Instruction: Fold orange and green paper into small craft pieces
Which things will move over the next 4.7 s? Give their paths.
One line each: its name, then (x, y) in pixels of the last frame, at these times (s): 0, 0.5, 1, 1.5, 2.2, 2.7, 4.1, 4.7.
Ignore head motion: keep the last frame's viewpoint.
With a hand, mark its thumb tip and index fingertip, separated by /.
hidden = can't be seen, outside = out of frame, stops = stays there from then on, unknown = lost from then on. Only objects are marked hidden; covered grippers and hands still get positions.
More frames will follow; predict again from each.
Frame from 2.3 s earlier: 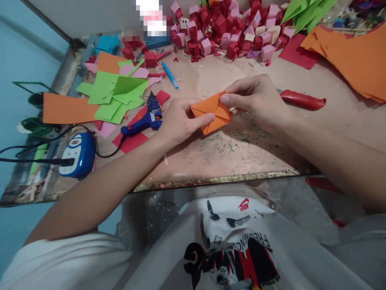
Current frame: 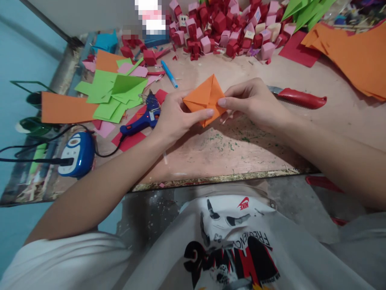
folded orange paper: (206, 100) (206, 103) (206, 104) (202, 97) (201, 96) (200, 96) (209, 115) (210, 110)
left hand: (218, 113)/(209, 105) (216, 112)/(209, 109) (217, 111)/(209, 111) (217, 103)/(203, 107) (218, 106)/(206, 103) (216, 99)/(202, 104) (210, 93)/(204, 105) (210, 94)/(201, 104)
right hand: (211, 103)/(218, 110) (210, 107)/(219, 110) (211, 109)/(220, 111) (211, 108)/(218, 111) (214, 106)/(216, 110) (214, 108)/(217, 112) (213, 103)/(223, 104) (213, 104)/(219, 110)

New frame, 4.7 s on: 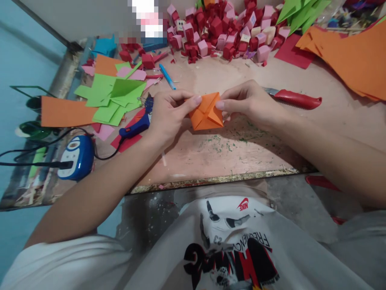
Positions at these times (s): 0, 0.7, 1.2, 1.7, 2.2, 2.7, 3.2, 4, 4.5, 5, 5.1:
folded orange paper: (207, 112) (207, 120) (207, 119) (208, 121) (208, 121) (207, 117) (209, 99) (208, 112) (208, 116) (210, 108) (210, 108)
left hand: (207, 97)/(199, 106) (214, 113)/(208, 117) unknown
right hand: (210, 106)/(216, 112) (211, 114)/(218, 119) (210, 113)/(214, 114) (209, 110)/(217, 110) (210, 107)/(217, 108) (207, 110)/(216, 110) (212, 101)/(218, 101) (211, 114)/(216, 110) (212, 97)/(212, 108) (211, 104)/(213, 101) (210, 103)/(213, 101)

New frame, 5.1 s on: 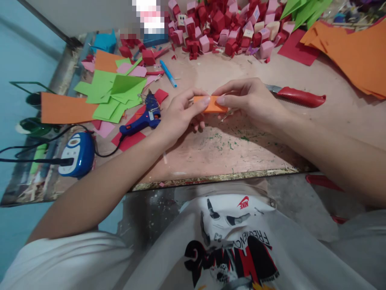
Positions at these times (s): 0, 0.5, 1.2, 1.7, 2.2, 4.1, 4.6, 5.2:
left hand: (215, 95)/(208, 102) (209, 90)/(202, 102) (210, 90)/(204, 105) (209, 90)/(203, 104) (209, 86)/(200, 102) (207, 99)/(202, 108) (207, 100)/(202, 108) (204, 89)/(198, 105)
right hand: (212, 100)/(215, 98) (214, 100)/(215, 100) (218, 102)/(219, 103) (221, 99)/(219, 104) (214, 80)/(221, 100) unknown

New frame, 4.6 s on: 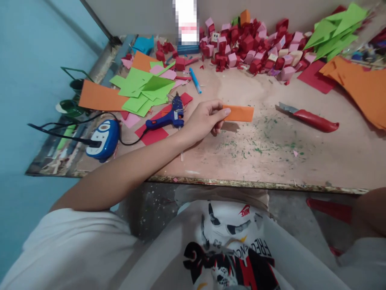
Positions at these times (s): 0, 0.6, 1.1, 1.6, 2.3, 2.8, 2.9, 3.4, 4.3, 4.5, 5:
folded orange paper: (238, 114) (235, 107) (236, 108) (232, 109) (234, 108) (238, 111) (238, 113) (240, 119) (237, 125) (237, 125) (234, 114)
left hand: (230, 109)/(225, 116) (231, 100)/(221, 112) (235, 105)/(223, 113) (226, 102)/(220, 114) (240, 105)/(226, 117) (240, 111)/(229, 121) (241, 111)/(229, 121) (241, 114)/(228, 126) (238, 113)/(231, 121) (239, 113)/(230, 123) (240, 102)/(227, 113)

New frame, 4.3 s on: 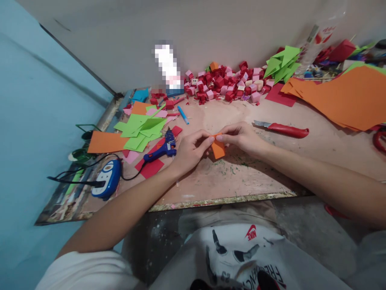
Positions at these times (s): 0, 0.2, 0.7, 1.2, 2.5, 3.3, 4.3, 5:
folded orange paper: (218, 147) (218, 148) (214, 140) (213, 132) (215, 128) (214, 138) (217, 152) (216, 151)
left hand: (216, 139)/(214, 145) (217, 139)/(213, 146) (214, 131)/(208, 140) (217, 133)/(208, 142) (222, 144)/(214, 150) (218, 140)/(210, 148) (219, 144)/(214, 152) (216, 143)/(213, 151)
right hand: (212, 141)/(218, 143) (212, 141)/(217, 144) (210, 152)/(214, 151) (208, 147)/(213, 148) (210, 138)/(218, 145) (207, 141)/(217, 150) (211, 148)/(223, 156) (212, 147)/(220, 157)

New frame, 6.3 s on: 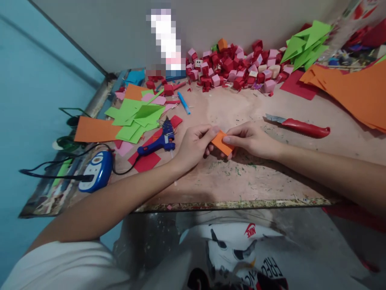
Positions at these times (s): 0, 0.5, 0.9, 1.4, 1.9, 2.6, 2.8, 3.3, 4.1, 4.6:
folded orange paper: (223, 143) (218, 136) (223, 127) (220, 145) (220, 146) (222, 142) (223, 139) (223, 129) stops
left hand: (226, 125)/(217, 142) (221, 121)/(214, 140) (216, 136)/(227, 131) (228, 133)/(217, 137) (228, 134)/(221, 145) (224, 129)/(219, 138) (227, 130)/(220, 140) (227, 131)/(217, 145) (223, 133)/(215, 136) (216, 130)/(211, 128)
right hand: (216, 144)/(220, 152) (216, 143)/(219, 152) (227, 114)/(228, 132) (217, 137)/(228, 147) (217, 136)/(225, 147) (217, 138)/(228, 148) (219, 134)/(231, 146) (219, 130)/(227, 137) (226, 129)/(225, 132) (224, 129)/(223, 131)

